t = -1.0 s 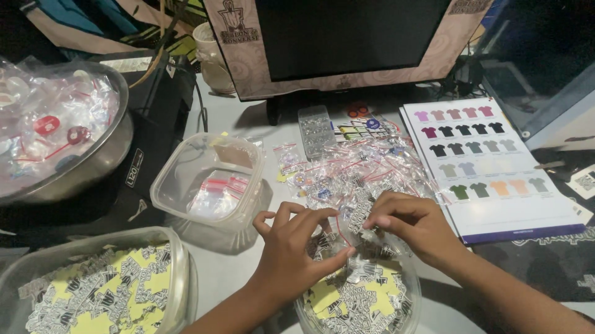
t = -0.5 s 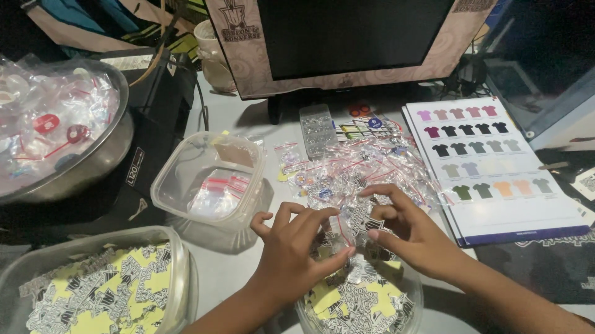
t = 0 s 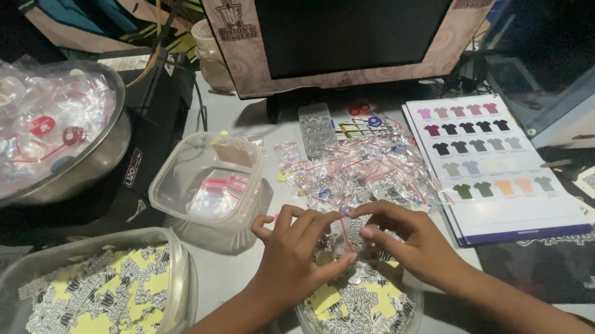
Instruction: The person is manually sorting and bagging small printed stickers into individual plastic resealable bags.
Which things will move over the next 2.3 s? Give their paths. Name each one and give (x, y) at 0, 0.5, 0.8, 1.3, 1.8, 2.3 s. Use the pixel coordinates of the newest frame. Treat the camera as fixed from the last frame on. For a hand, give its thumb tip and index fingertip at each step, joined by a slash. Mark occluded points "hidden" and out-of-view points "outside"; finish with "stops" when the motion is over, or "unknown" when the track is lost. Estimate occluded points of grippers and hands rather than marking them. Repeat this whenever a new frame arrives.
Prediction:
left hand: (354, 255)/(340, 219) (354, 256)/(342, 220) (354, 254)/(344, 219) (354, 254)/(347, 220) stops
right hand: (363, 232)/(352, 217) (362, 234)/(359, 219) (364, 232)/(360, 224) (361, 231)/(361, 230) (358, 231)/(356, 231) (355, 233)/(351, 219)

